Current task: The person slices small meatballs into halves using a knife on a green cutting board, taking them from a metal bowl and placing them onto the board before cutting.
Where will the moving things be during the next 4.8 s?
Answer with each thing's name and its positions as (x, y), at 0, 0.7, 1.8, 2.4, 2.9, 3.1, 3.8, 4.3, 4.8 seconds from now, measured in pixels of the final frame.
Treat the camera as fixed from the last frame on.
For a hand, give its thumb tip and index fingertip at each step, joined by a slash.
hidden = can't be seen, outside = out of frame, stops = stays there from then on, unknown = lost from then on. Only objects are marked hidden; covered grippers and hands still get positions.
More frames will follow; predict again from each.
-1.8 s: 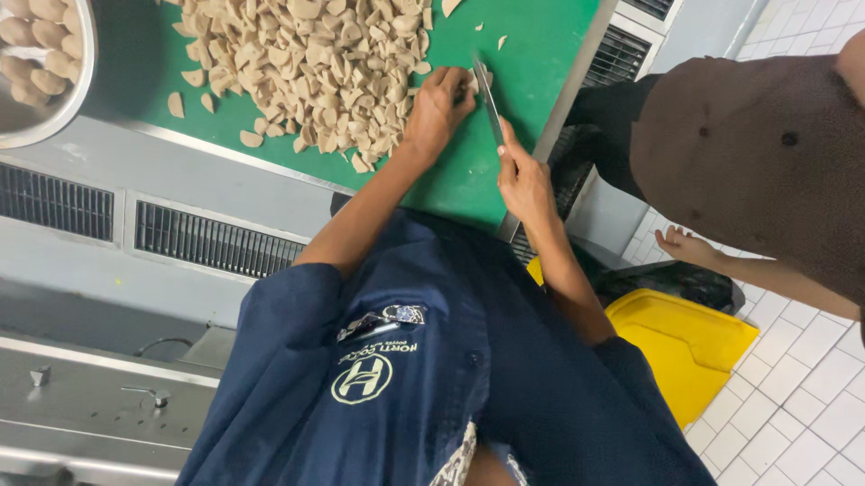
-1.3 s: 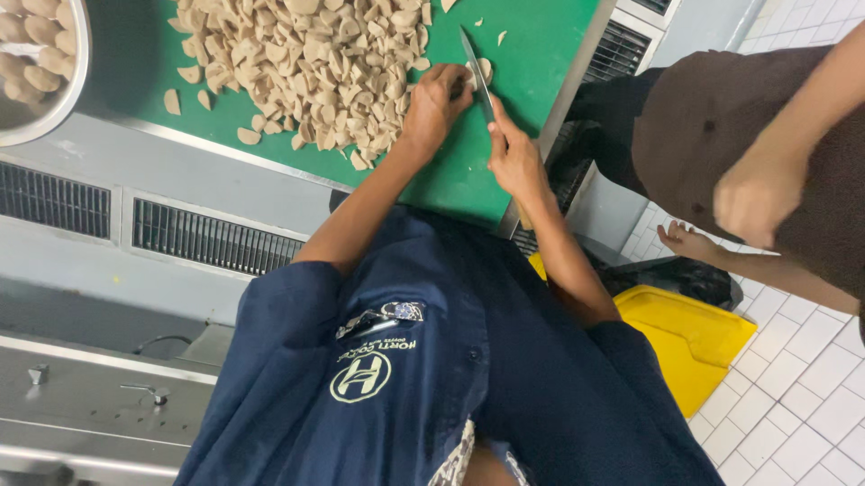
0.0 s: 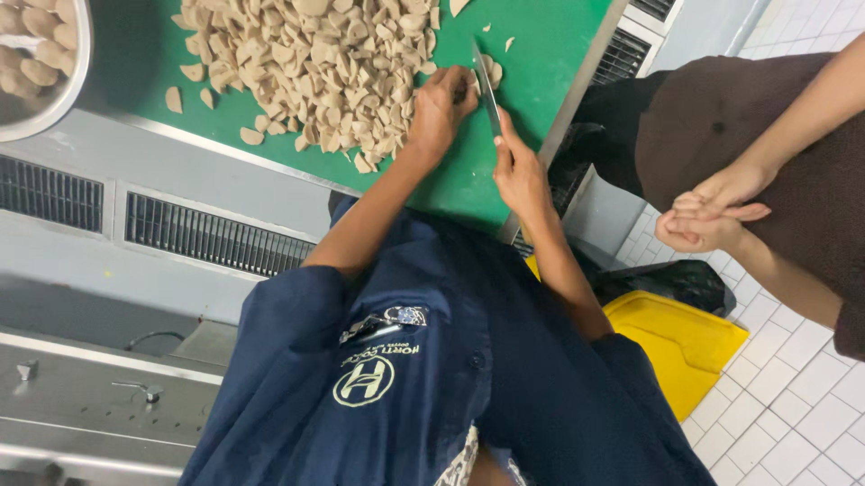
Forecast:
kitchen knife with wooden handle: (495, 121) (494, 136) (488, 154) (535, 147) (532, 170) (506, 164) (413, 180) (398, 219) (390, 238)
beige meatball chunk: hidden hidden hidden hidden hidden hidden hidden (187, 215) (243, 215)
left hand: (472, 89)/(468, 76) (472, 89)/(465, 81) (458, 55)/(482, 66) (484, 57)/(492, 37) (433, 50)/(432, 9) (360, 49)/(361, 27) (173, 176)/(144, 157) (190, 228)/(173, 203) (249, 220)/(242, 205)
right hand: (498, 138)/(500, 104) (502, 157)/(501, 126) (503, 153)/(497, 126) (541, 154)/(544, 121) (535, 174)/(544, 144) (510, 165)/(518, 134) (407, 182)/(426, 159) (392, 221)/(411, 199) (384, 244)/(403, 220)

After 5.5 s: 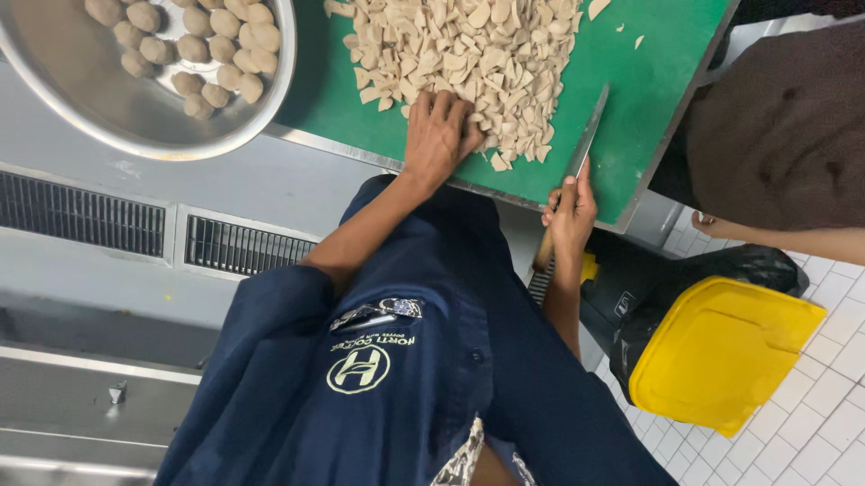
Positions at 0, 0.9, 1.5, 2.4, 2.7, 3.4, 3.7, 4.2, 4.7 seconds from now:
kitchen knife with wooden handle: (573, 173) (604, 155) (612, 146) (609, 133) (625, 134) (649, 113) (679, 88) (659, 69) (640, 83)
left hand: (475, 127)/(469, 110) (581, 108)/(580, 85) (580, 100)/(580, 87) (584, 105)/(581, 96) (584, 91)/(579, 84) (495, 22)/(487, 6) (351, 26)/outside (303, 52)/(282, 48) (295, 19)/(257, 15)
right hand: (570, 178)/(586, 152) (607, 171)/(612, 142) (620, 162)/(617, 132) (615, 147)/(612, 121) (626, 149)/(629, 117) (657, 145)/(653, 113) (676, 111)/(678, 74) (654, 88)/(661, 47) (637, 102)/(640, 66)

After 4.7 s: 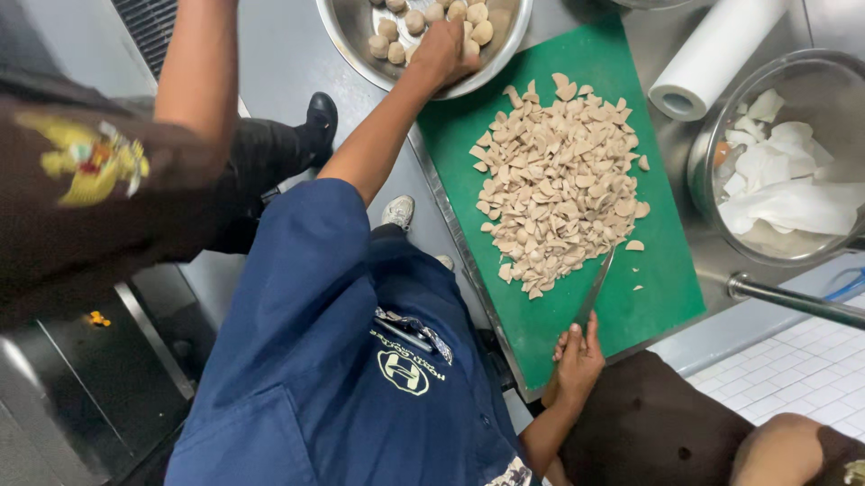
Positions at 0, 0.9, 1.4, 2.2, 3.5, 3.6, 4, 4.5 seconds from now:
kitchen knife with wooden handle: (582, 319) (549, 316) (540, 298) (536, 290) (537, 292) (534, 291) (537, 293) (542, 281)
small beige meatball: hidden (561, 258) (549, 248) (546, 250) (533, 255) stops
left hand: (473, 54)/(458, 21) (556, 260)/(561, 249) (547, 252)/(548, 238) (542, 256)/(551, 240) (527, 261)/(535, 248) stops
right hand: (573, 326)/(590, 310) (547, 319)/(564, 301) (540, 308)/(553, 288) (533, 292)/(542, 274) (527, 313)/(540, 292) (525, 313)/(538, 291) (533, 306)/(546, 286) (535, 294)/(552, 273)

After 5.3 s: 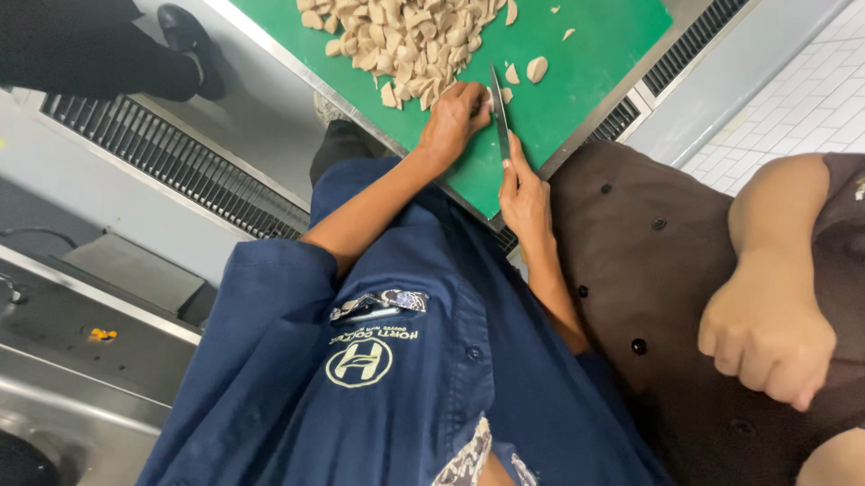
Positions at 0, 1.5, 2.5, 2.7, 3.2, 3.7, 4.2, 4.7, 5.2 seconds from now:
kitchen knife with wooden handle: (504, 144) (495, 159) (492, 123) (520, 147) (546, 157) (529, 166) (533, 147) (531, 135) (526, 162)
beige meatball half: (537, 69) (537, 69) (537, 69) (537, 69) (533, 82) (523, 114) stops
left hand: (488, 110)/(483, 100) (466, 99)/(468, 92) (512, 32)/(525, 4) (520, 58)/(525, 21) (537, 89)/(542, 72) (522, 120)/(530, 103) stops
right hand: (507, 164)/(511, 135) (498, 176)/(501, 146) (485, 156)/(499, 123) (510, 189)/(506, 174) (541, 174)/(556, 149) (524, 186)/(535, 158) (528, 168)/(539, 139) (525, 156)/(539, 127) (522, 184)/(535, 156)

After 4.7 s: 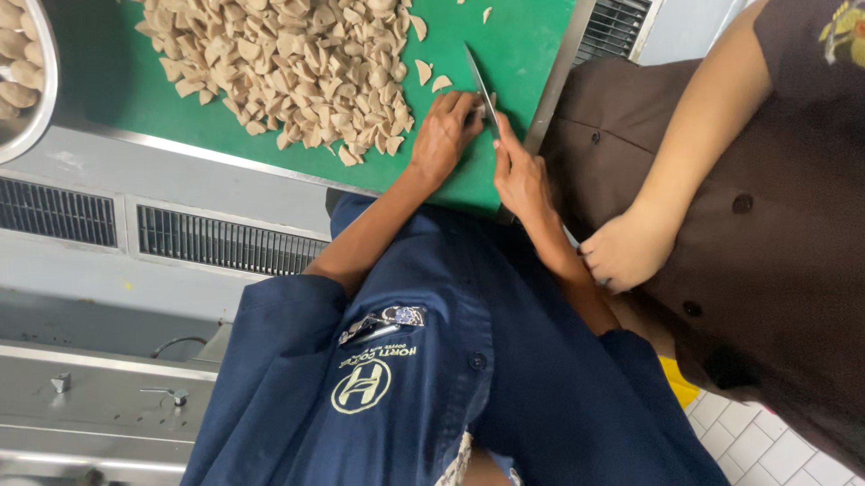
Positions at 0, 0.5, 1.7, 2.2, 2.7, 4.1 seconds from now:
kitchen knife with wooden handle: (495, 123) (500, 150) (490, 120) (514, 141) (449, 83) (498, 119)
beige meatball half: (485, 108) (482, 107) (482, 108) (473, 92) hidden hidden
left hand: (478, 119)/(478, 104) (477, 113)/(476, 99) (478, 116)/(473, 104) (459, 105)/(459, 89) (127, 78)/(95, 61) outside/(11, 34)
right hand: (498, 144)/(500, 111) (507, 171)/(506, 140) (493, 139)/(496, 106) (515, 159)/(521, 126) (448, 105)/(453, 61) (488, 127)/(500, 89)

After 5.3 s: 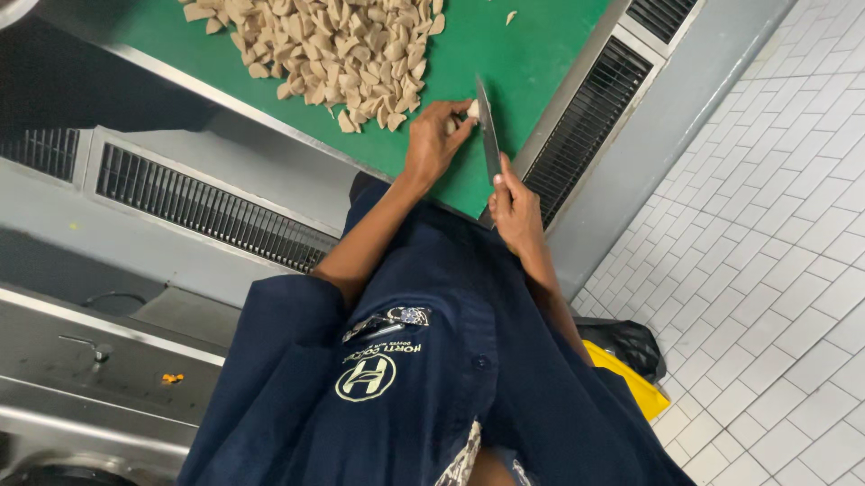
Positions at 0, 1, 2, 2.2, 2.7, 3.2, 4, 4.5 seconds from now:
kitchen knife with wooden handle: (493, 162) (484, 131) (475, 180) (475, 179) (474, 168) (467, 180) (465, 178) (459, 168)
small beige meatball: (473, 109) (477, 104) (486, 94) stops
small beige meatball: (450, 126) hidden (441, 129) (442, 129) (439, 126) (431, 126) stops
left hand: (472, 119)/(466, 99) (470, 114)/(462, 99) (442, 141)/(433, 121) (444, 141)/(436, 120) (439, 134)/(431, 112) (435, 144)/(427, 121) (431, 141)/(426, 122) (429, 139)/(424, 122)
right hand: (497, 178)/(500, 154) (486, 144)/(486, 115) (483, 193)/(482, 170) (482, 192)/(480, 170) (478, 185)/(479, 162) (473, 197)/(470, 172) (472, 196)/(468, 170) (466, 184)/(462, 159)

